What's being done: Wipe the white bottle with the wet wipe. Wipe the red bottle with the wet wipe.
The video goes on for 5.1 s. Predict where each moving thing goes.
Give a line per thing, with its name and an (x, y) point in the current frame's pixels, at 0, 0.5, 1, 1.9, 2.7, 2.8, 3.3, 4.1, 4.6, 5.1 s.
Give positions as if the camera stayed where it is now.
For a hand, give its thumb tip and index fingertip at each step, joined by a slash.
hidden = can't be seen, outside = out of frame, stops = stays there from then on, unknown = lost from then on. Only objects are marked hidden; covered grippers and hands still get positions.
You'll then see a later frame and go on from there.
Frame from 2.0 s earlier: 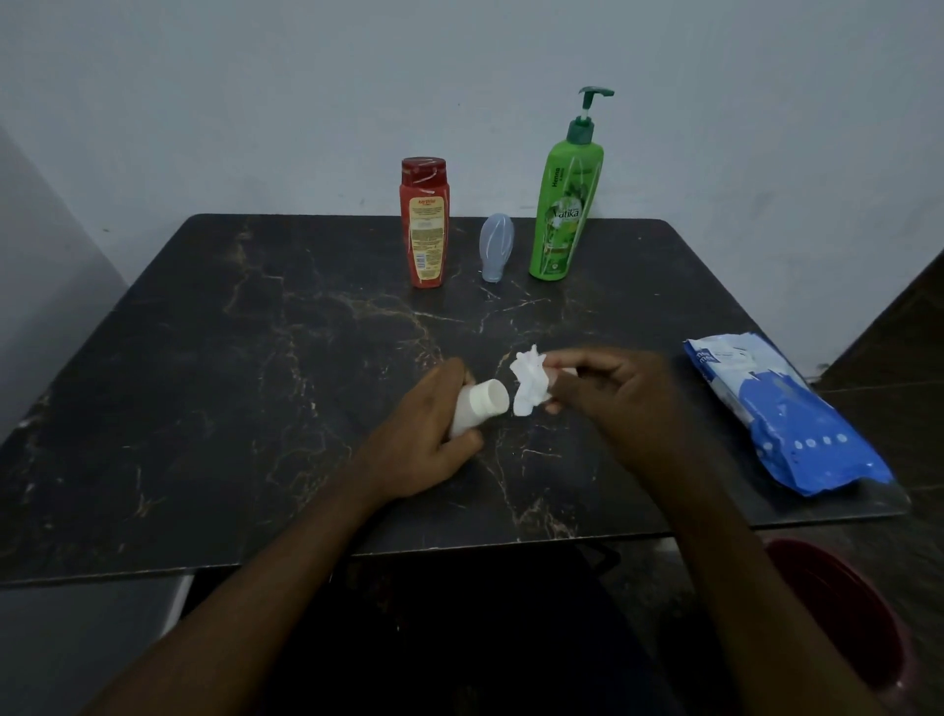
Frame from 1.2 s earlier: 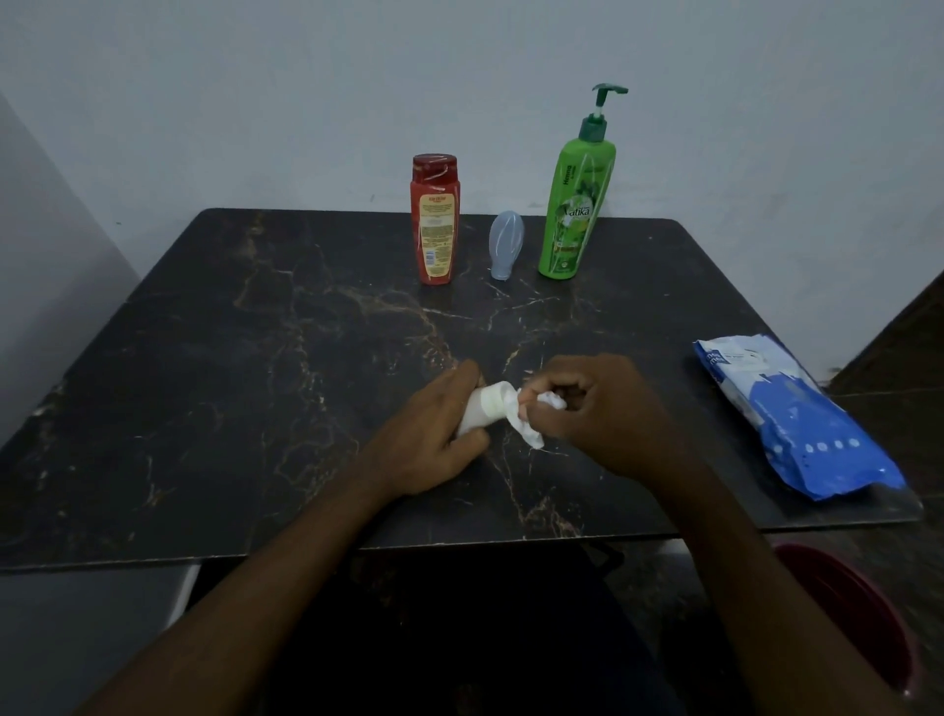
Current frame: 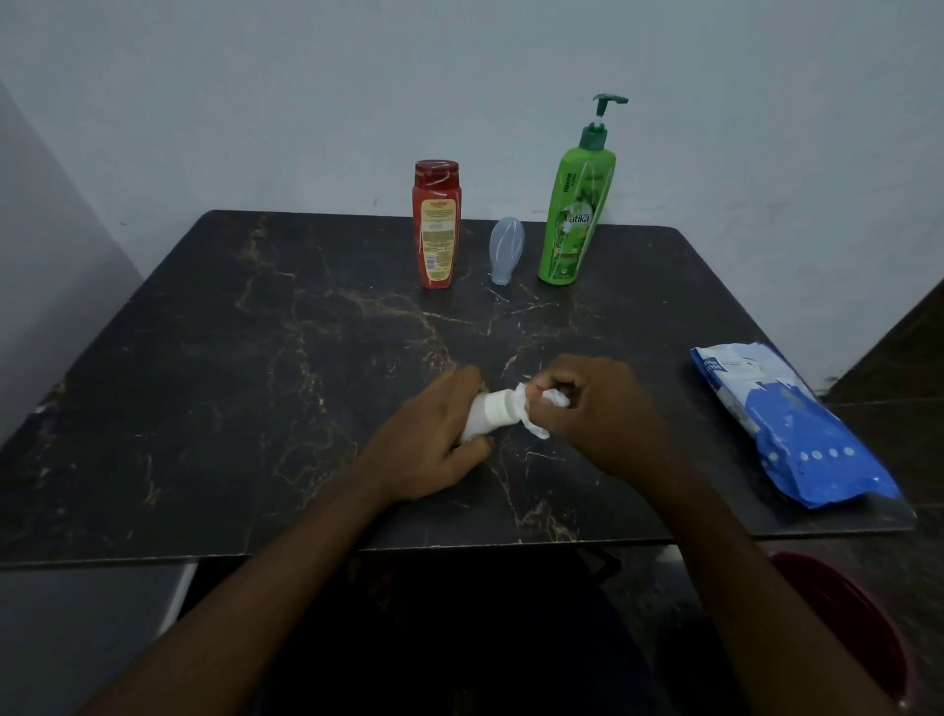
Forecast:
small white bottle: (479, 415) (479, 404) (410, 337) (367, 242) (373, 243) (374, 243) (376, 252) stops
white wet wipe: (535, 409) (526, 403) (481, 363) (453, 297) (455, 296) (454, 296) (453, 298) (492, 292) (573, 392) (603, 413)
red bottle with yellow label: (437, 224) (437, 224) (437, 224) (437, 224) (437, 224) (437, 224) (437, 224) (422, 247) (479, 377) (517, 402)
left hand: (488, 434)/(482, 411) (496, 431)/(498, 366) (411, 340)/(398, 301) (369, 248)/(366, 222) (375, 259)/(372, 228) (375, 260)/(372, 227) (412, 185)/(390, 133) (410, 197)/(397, 180) (422, 360)/(410, 356) (472, 438)/(461, 367)
right hand: (532, 398)/(532, 404) (523, 399)/(515, 395) (488, 366)/(479, 354) (464, 300)/(455, 297) (464, 302)/(455, 297) (464, 300)/(455, 296) (461, 302)/(454, 296) (502, 297)/(499, 286) (590, 396)/(581, 383) (598, 415)/(605, 393)

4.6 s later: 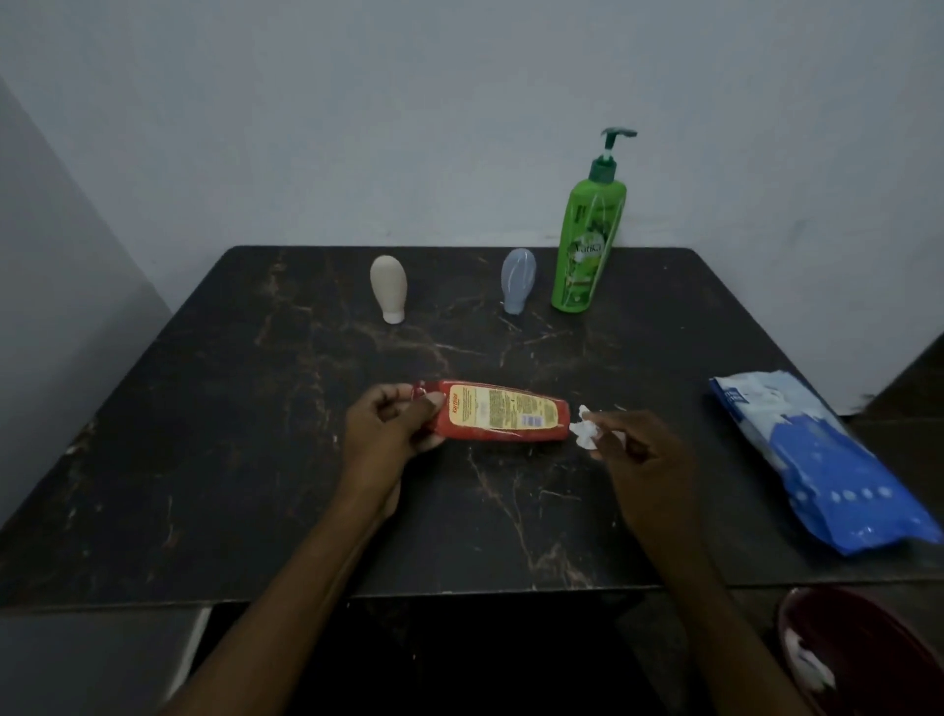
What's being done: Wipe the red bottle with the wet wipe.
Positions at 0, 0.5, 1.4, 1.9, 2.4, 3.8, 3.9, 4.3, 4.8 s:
white wet wipe: (587, 430) (619, 451) (518, 475) (506, 475) (618, 441) (505, 473) (538, 464) (499, 437) (493, 439)
red bottle with yellow label: (491, 412) (531, 438) (537, 441) (539, 443) (540, 447) stops
left hand: (433, 399)/(422, 393) (484, 478)/(472, 404) (492, 486)/(476, 420) (493, 485)/(478, 420) (498, 486)/(479, 416) (498, 492)/(484, 426) (498, 493)/(486, 427) stops
right hand: (605, 433)/(595, 421) (614, 453)/(620, 430) (515, 476)/(517, 457) (509, 480)/(506, 457) (626, 441)/(629, 438) (512, 477)/(510, 451) (537, 467)/(538, 441) (502, 425)/(490, 415) (497, 428)/(491, 426)

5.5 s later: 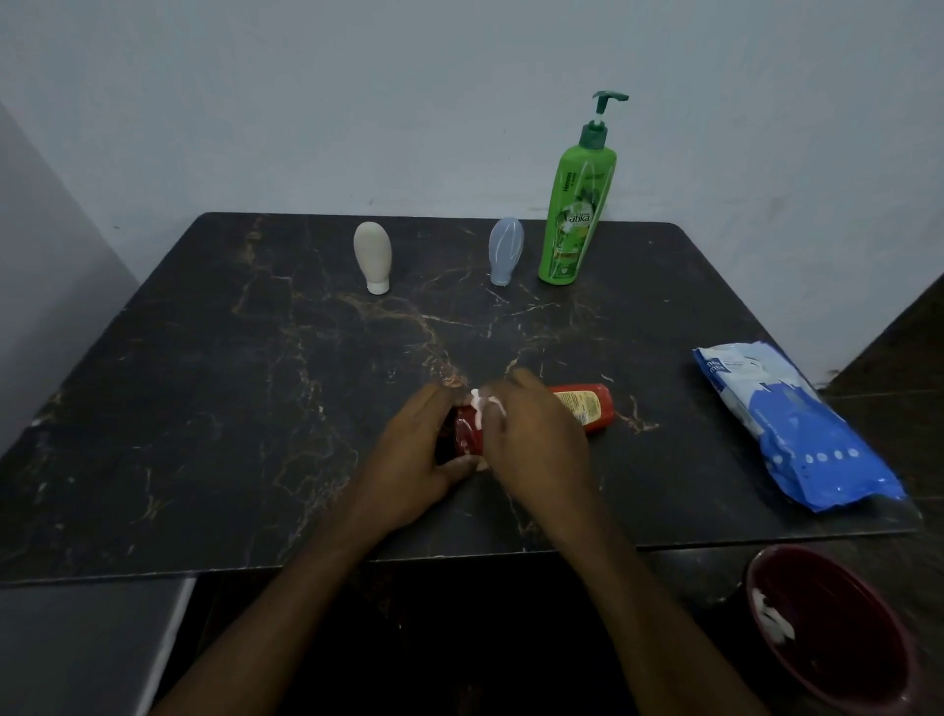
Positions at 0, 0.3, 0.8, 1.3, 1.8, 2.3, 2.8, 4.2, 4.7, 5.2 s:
white wet wipe: (482, 406) (599, 391) (552, 417) (615, 414) (601, 412) (560, 425) (495, 450) (497, 411) (597, 424) (507, 439)
left hand: (485, 462)/(475, 401) (486, 458)/(474, 393) (486, 460)/(474, 393) (487, 459)/(472, 391) (488, 458)/(473, 393) (489, 456)/(474, 391) (488, 458)/(473, 395) (487, 466)/(485, 409) (444, 446)/(471, 411) (487, 455)/(473, 414)
right hand: (490, 397)/(487, 385) (604, 381)/(598, 380) (556, 416)/(552, 404) (631, 418)/(629, 417) (594, 405)/(595, 406) (568, 424)/(561, 410) (504, 455)/(497, 429) (501, 403)/(495, 387) (599, 418)/(604, 395) (515, 444)/(502, 424)

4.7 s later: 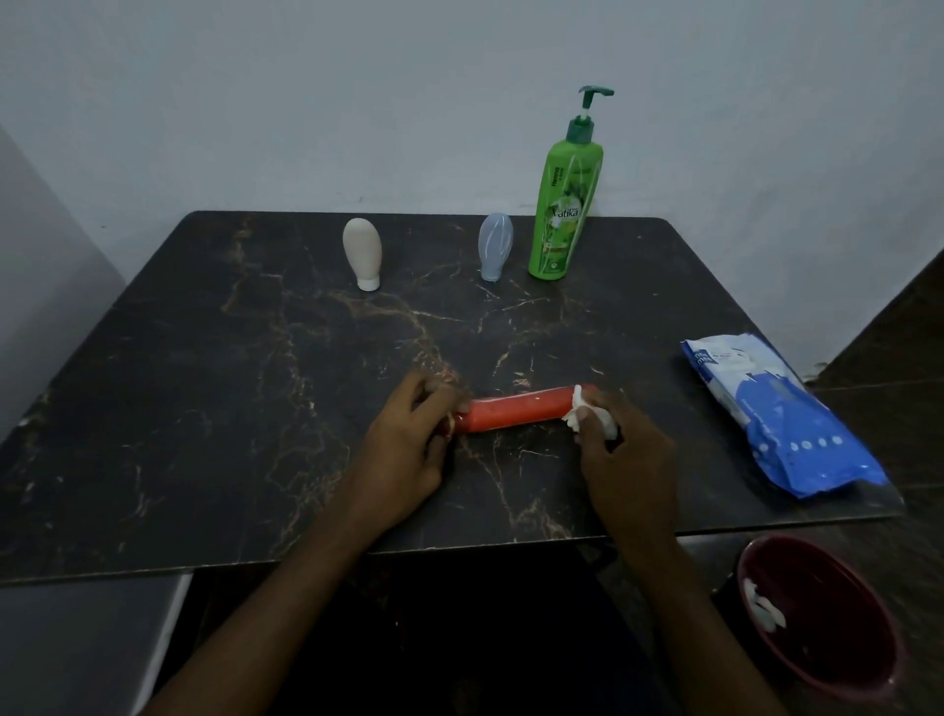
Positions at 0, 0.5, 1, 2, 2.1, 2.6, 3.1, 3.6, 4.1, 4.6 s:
white wet wipe: (586, 415) (497, 431) (593, 398) (492, 430) (473, 438) (590, 399) (590, 418) (496, 432) (537, 403) (586, 401)
left hand: (435, 440)/(461, 404) (478, 447)/(463, 407) (477, 450)/(463, 400) (473, 460)/(466, 406) (470, 460)/(467, 406) (479, 460)/(458, 406) stops
right hand: (587, 409)/(593, 386) (505, 436)/(492, 417) (602, 395)/(604, 381) (505, 433)/(496, 423) (481, 443)/(475, 436) (604, 396)/(598, 388) (599, 410)/(594, 395) (504, 429)/(494, 413) (544, 400)/(537, 395) (599, 392)/(595, 383)

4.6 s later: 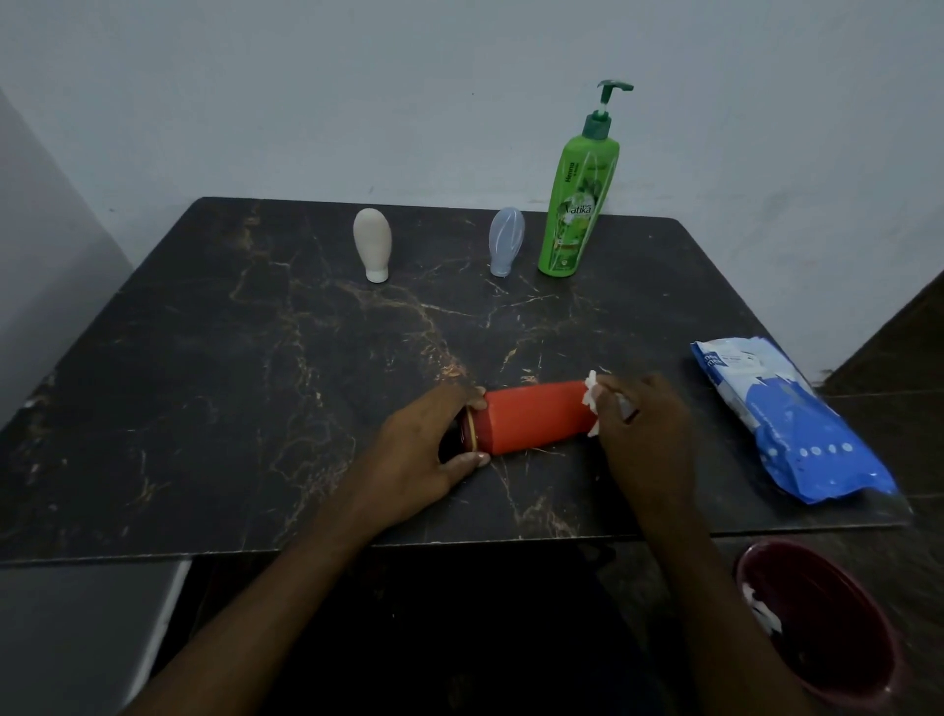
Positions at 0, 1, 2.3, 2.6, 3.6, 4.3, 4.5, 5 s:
white wet wipe: (594, 400) (483, 408) (617, 399) (598, 389) (583, 382) (604, 378) (523, 401) (583, 383)
red bottle with yellow label: (534, 415) (532, 409) (538, 409) (533, 411) (534, 407) (517, 398) (506, 392) (515, 393)
left hand: (484, 459)/(481, 404) (480, 459)/(476, 397) (477, 449)/(477, 406) (477, 450)/(477, 407) (477, 450)/(479, 393) (487, 425)/(461, 400) (475, 403)/(458, 421) (470, 401)/(461, 415)
right hand: (609, 392)/(605, 383) (488, 403)/(477, 393) (625, 391)/(621, 382) (609, 384)/(601, 380) (592, 381)/(583, 374) (614, 357)/(608, 353) (534, 392)/(518, 371) (596, 371)/(585, 356)

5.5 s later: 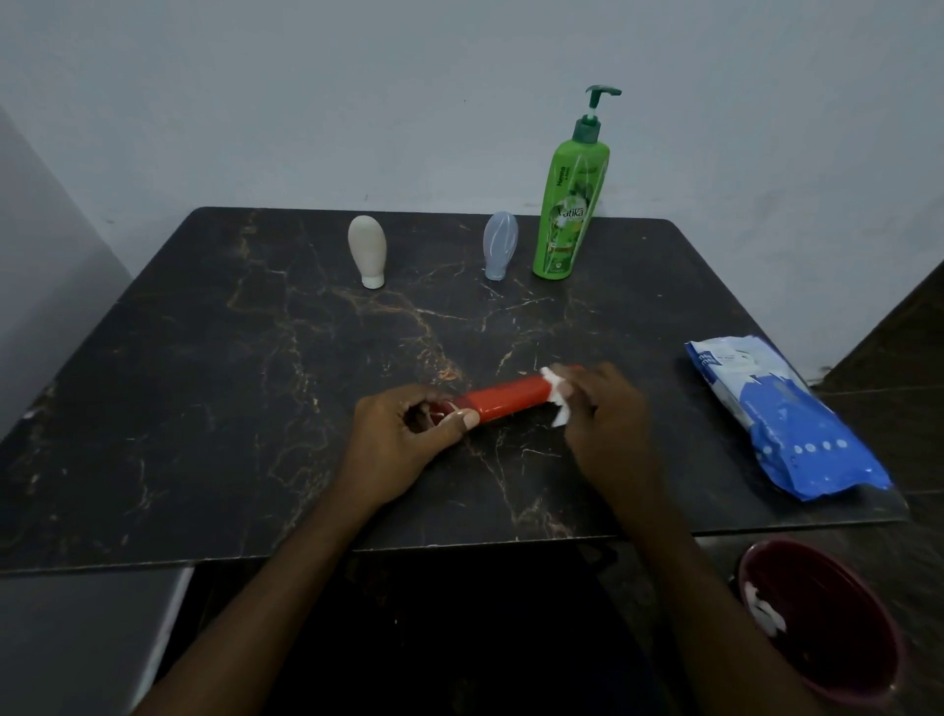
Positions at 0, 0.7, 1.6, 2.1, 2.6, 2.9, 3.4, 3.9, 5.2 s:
white wet wipe: (558, 394) (552, 398) (563, 399) (517, 360) (528, 395) (529, 366) (551, 372) (537, 368) (500, 311)
red bottle with yellow label: (504, 399) (500, 401) (469, 394) (473, 396) (471, 396) (475, 403) (479, 402) (454, 364) (428, 341)
left hand: (472, 413)/(460, 404) (436, 398)/(422, 357) (482, 417)/(475, 348) (490, 417)/(455, 376) (491, 417)/(451, 380) (499, 432)/(451, 380) (498, 435)/(453, 380) (468, 388)/(441, 339) (447, 365)/(442, 347)
right hand: (569, 386)/(558, 361) (562, 386)/(549, 382) (567, 391)/(563, 372) (525, 353)/(528, 352) (534, 380)/(528, 377) (527, 359)/(515, 364) (546, 386)/(520, 365) (551, 374)/(537, 356) (510, 295)/(509, 287)

